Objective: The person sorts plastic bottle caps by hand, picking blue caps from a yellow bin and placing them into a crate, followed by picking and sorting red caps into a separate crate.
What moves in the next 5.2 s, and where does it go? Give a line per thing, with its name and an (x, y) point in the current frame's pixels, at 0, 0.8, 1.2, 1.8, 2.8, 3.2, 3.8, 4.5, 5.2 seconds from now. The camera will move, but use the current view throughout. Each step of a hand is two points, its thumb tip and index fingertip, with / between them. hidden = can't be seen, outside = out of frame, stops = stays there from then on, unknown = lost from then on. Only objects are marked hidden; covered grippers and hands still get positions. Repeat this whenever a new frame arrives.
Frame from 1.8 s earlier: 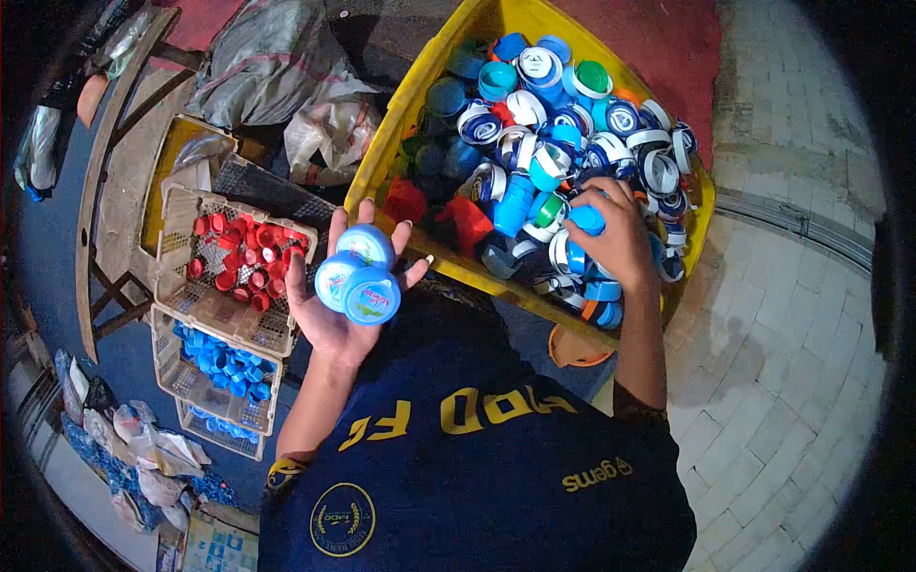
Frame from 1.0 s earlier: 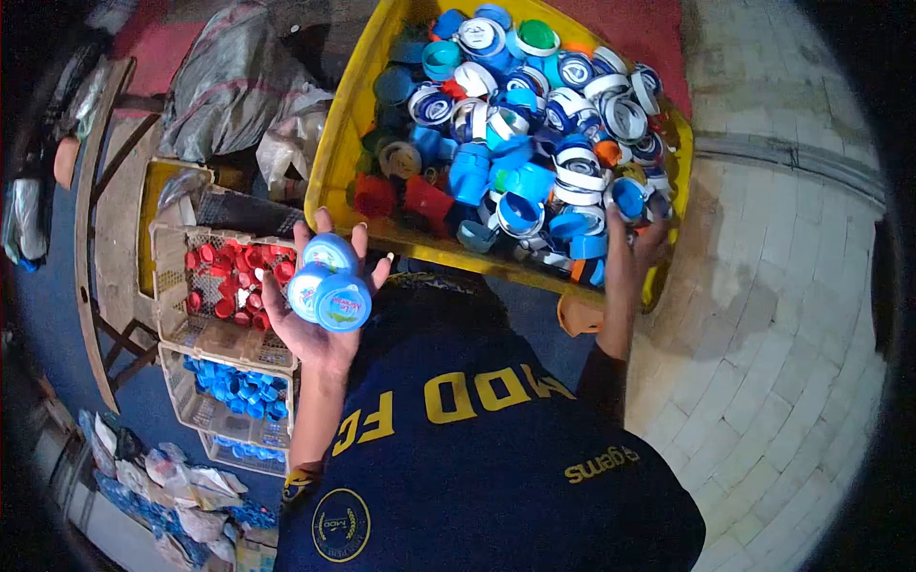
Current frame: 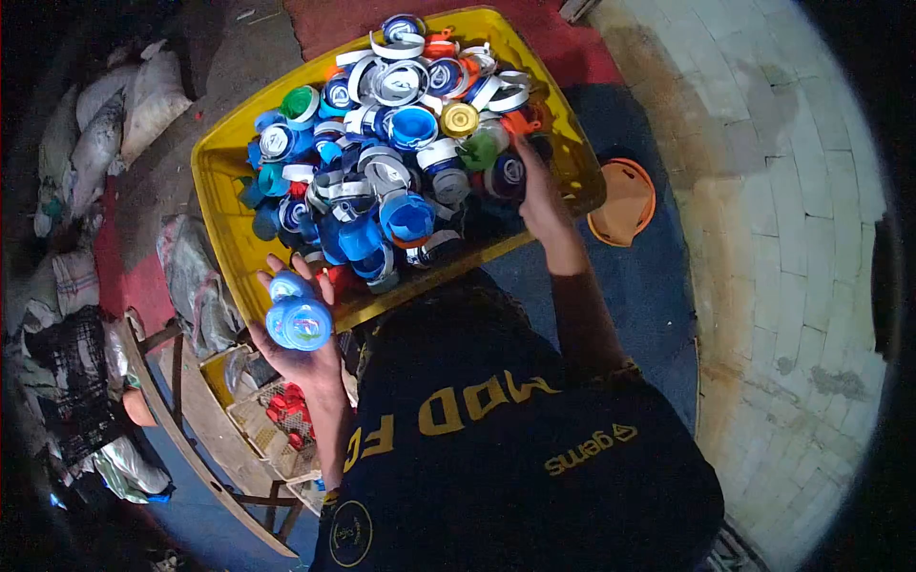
bunch of light blue labeled caps: (298, 313) (420, 330) (447, 350) (435, 348) (438, 334) (430, 339) (434, 333) (501, 275) (477, 424)
light blue flat cap: hidden hidden hidden hidden hidden hidden hidden (554, 199) (461, 392)
left hand: (249, 330)/(259, 272) (387, 360)/(370, 304) (420, 383)/(398, 329) (400, 377)/(384, 326) (399, 365)/(392, 313) (391, 372)/(379, 320) (395, 363)/(387, 310) (452, 303)/(453, 229) (447, 461)/(416, 411)
right hand: (523, 145)/(511, 136) (530, 195)/(509, 194) (524, 127)/(522, 112) (413, 156)/(436, 107) (496, 137)/(498, 128) (509, 152)/(498, 129) (496, 151)/(488, 139) (580, 175)/(559, 168) (473, 370)/(441, 373)

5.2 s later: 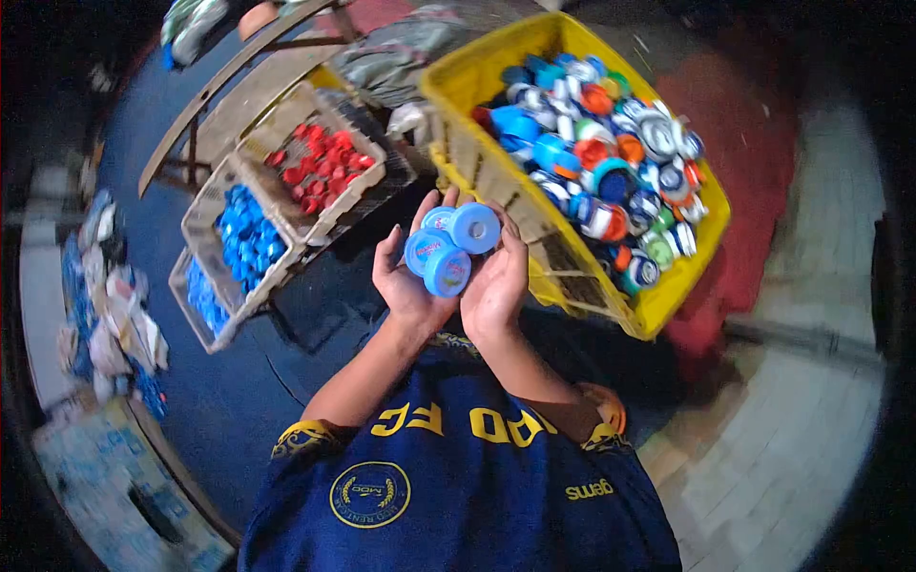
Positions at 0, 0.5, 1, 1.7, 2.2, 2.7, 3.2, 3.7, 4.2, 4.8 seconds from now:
bunch of light blue labeled caps: (438, 257) (201, 365) (169, 361) hidden hidden hidden hidden hidden hidden hidden
light blue flat cap: (475, 227) (200, 337) (163, 343) hidden hidden hidden hidden hidden hidden hidden
blue cap with dark ring: hidden hidden hidden hidden hidden hidden (539, 163) (550, 147) (587, 158) (600, 154)
left hand: (394, 228)/(438, 191) (181, 369)/(182, 335) (155, 372)/(155, 351) (152, 353)/(169, 338) (169, 343)/(176, 336) (189, 309)/(198, 307) (285, 284)/(301, 285) (408, 195)/(424, 199) (460, 123)/(477, 126) (572, 128)/(584, 134)
right hand: (510, 227)/(490, 204) (197, 329)/(199, 317) (165, 333)/(167, 334) (162, 314)/(172, 317) (206, 316)/(207, 315) (261, 336)/(263, 332) (407, 324)/(411, 320) (545, 163)/(556, 135) (575, 172)/(599, 155) (606, 171)/(627, 153)

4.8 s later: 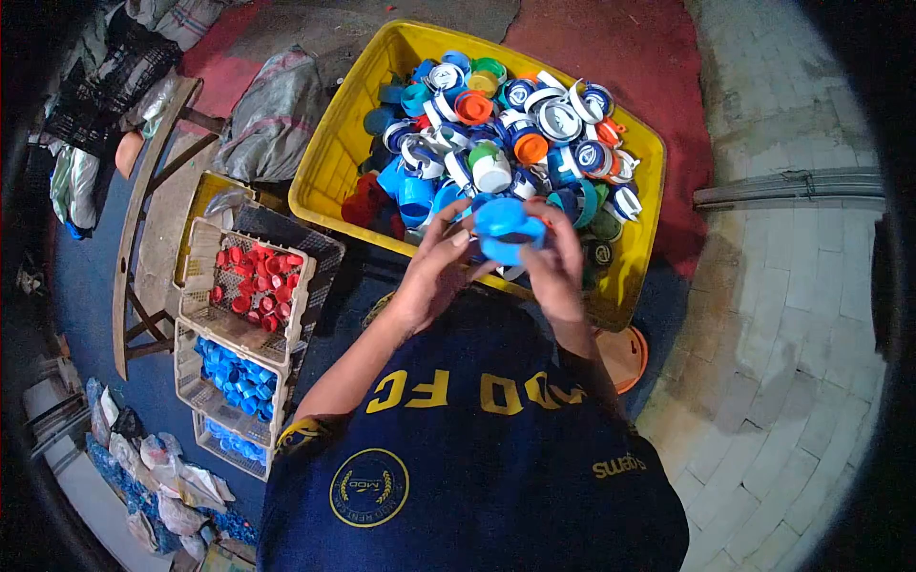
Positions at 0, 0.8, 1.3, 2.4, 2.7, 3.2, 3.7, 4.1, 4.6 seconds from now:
blue cap with dark ring: (502, 225) (398, 261) (402, 244) (306, 280) (304, 267) (341, 268) (334, 384) (283, 442) (240, 464)
sky blue bottle cap: hidden (497, 209) (399, 290) (318, 322) (312, 313) (360, 315) (360, 408) (305, 456) (253, 473)
blue bottle cap: hidden hidden hidden hidden (365, 104) (368, 271) (352, 375) (290, 437) (243, 462)
left hand: (459, 231)/(476, 206) (392, 247)/(393, 226) (356, 257)/(385, 218) (280, 306)/(290, 255) (273, 297)/(285, 239) (315, 299)/(325, 238) (325, 408)/(313, 364) (279, 460)/(270, 428) (234, 476)/(233, 463)
right hand: (516, 248)/(531, 205) (506, 215)/(501, 211) (411, 276)/(403, 248) (366, 135)/(373, 108) (351, 116)/(363, 81) (372, 278)/(354, 234) (362, 364)/(337, 346) (285, 433)/(276, 419) (236, 455)/(238, 444)

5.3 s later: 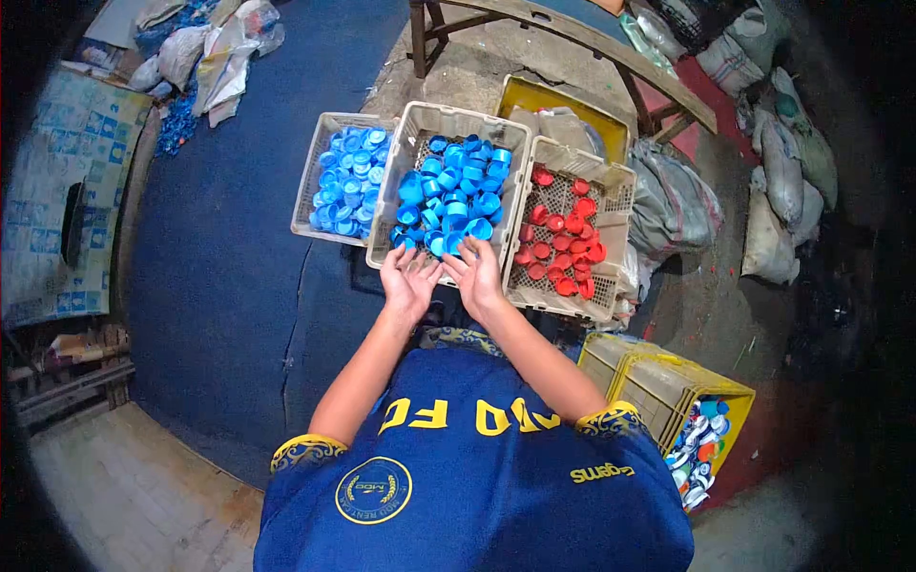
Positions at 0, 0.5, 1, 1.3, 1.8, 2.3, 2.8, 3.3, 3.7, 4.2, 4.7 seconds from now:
tall blue bottle cap: hidden hidden hidden (679, 486) (679, 465) (678, 446) (698, 472) (705, 459) (707, 445) (712, 443) (709, 431)
blue cap with dark ring: hidden hidden hidden hidden hidden hidden hidden (704, 485) (689, 455) (693, 441) (689, 431)
left hand: (401, 245)/(418, 247) (444, 283)/(459, 285) (533, 367)/(539, 372) (598, 398)/(601, 401) (652, 430)/(654, 434) (681, 423)/(680, 424) (697, 477)/(702, 464) (710, 447)/(710, 441) (705, 425)/(706, 427) (710, 426)/(713, 427) (707, 416)/(707, 421)
right hand: (476, 236)/(463, 236) (552, 324)/(538, 316) (597, 455)/(593, 448) (643, 483)/(644, 479) (672, 440)/(677, 441) (666, 447)/(683, 441) (684, 472)/(695, 466) (696, 486)/(712, 484) (675, 476)/(704, 462) (712, 449)/(721, 446) (672, 418)/(678, 404)

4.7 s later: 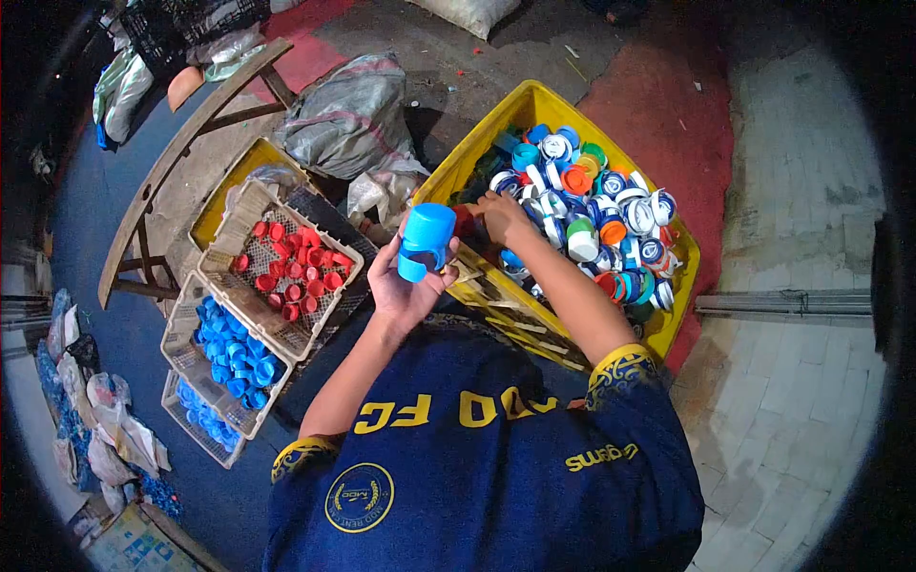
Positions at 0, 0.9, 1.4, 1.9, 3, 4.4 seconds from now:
tall blue bottle cap: (429, 227) (438, 223) (444, 226) (445, 256) (232, 457) hidden
blue cap with dark ring: (417, 262) (425, 257) (430, 260) (437, 293) (251, 465) hidden
blue bottle cap: (497, 220) (502, 220) (519, 237) (487, 271) (257, 438) hidden
left hand: (392, 233)/(434, 216) (402, 228)/(438, 215) (408, 232)/(443, 217) (410, 269)/(428, 235) (234, 466)/(232, 441) (213, 435)/(217, 425)
right hand: (489, 227)/(474, 213) (494, 223)/(511, 207) (495, 235)/(521, 219) (486, 275)/(487, 238) (236, 447)/(235, 432) (234, 372)/(239, 368)

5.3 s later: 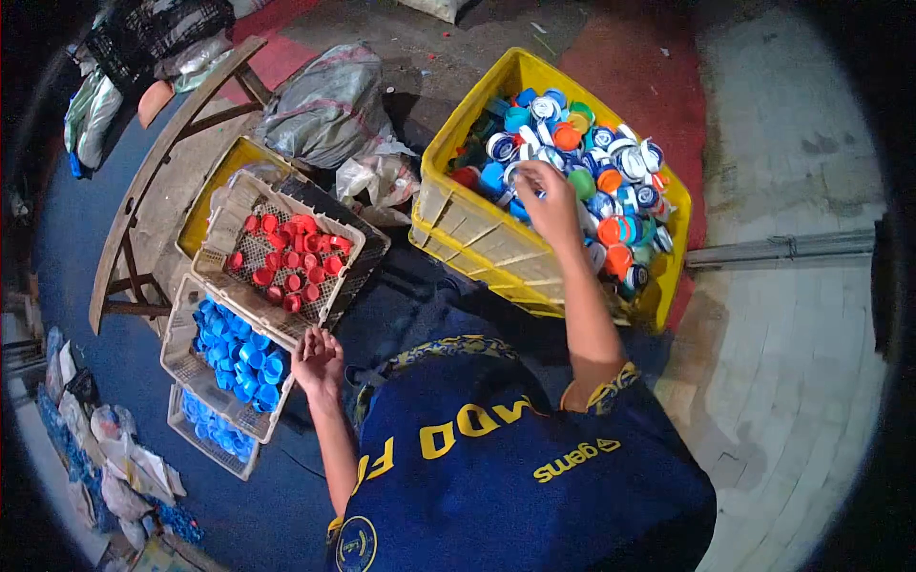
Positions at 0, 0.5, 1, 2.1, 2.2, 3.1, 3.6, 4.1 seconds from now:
deep blue plastic cap: (492, 179) (481, 181) (486, 159) (411, 180) (408, 184) (380, 178) (392, 185) (351, 290)
deep blue plastic cap: hidden hidden hidden (418, 211) (408, 223) (382, 213) (399, 222) (376, 325)
deep blue plastic cap: hidden hidden hidden hidden hidden (488, 137) (435, 193) (391, 278)
left hand: (299, 339)/(308, 328) (354, 297)/(365, 287) (475, 172)/(456, 148) (368, 176)/(397, 150) (365, 179)/(394, 150) (335, 186)/(365, 150) (354, 196)/(367, 160) (326, 317)/(319, 275)
right hand: (518, 180)/(520, 166) (492, 187)/(474, 168) (480, 189)/(487, 135) (448, 230)/(438, 209) (462, 202)/(458, 175) (487, 135)/(480, 131) (440, 183)/(423, 173) (395, 264)/(371, 262)

